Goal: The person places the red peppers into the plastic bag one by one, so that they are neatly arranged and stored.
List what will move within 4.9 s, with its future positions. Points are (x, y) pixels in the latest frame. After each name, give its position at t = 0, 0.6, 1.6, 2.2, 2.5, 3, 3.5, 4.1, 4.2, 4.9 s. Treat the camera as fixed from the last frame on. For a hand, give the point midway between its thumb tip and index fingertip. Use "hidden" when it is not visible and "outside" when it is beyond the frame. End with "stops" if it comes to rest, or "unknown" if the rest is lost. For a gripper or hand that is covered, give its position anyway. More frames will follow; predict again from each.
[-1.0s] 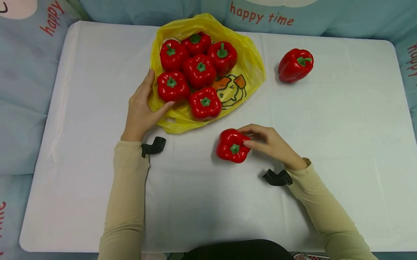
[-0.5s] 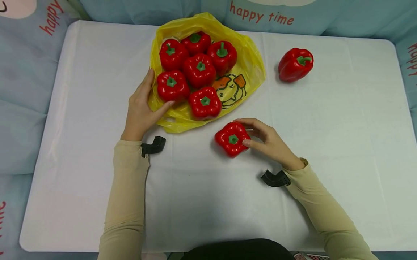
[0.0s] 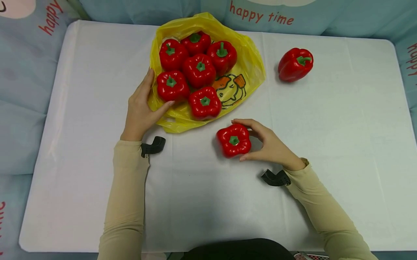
red bell pepper: (234, 141) (236, 137) (245, 97) (236, 84) (231, 86) (228, 89) stops
right hand: (232, 140) (235, 137) (245, 95) (237, 80) (231, 82) (226, 84) (225, 84) (232, 81) (236, 79) (272, 59)

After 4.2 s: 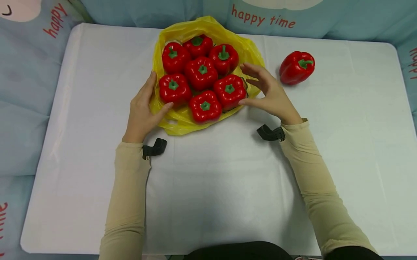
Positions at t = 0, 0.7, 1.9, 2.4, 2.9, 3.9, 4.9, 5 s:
red bell pepper: (297, 68) (297, 68) (297, 68) (296, 67) (297, 61) (268, 63) (255, 72) (254, 73)
left hand: (159, 85) (143, 78) (149, 88) stops
right hand: (238, 81) (274, 62) (301, 60) (300, 60) (300, 55) (271, 58) (255, 69) (254, 69)

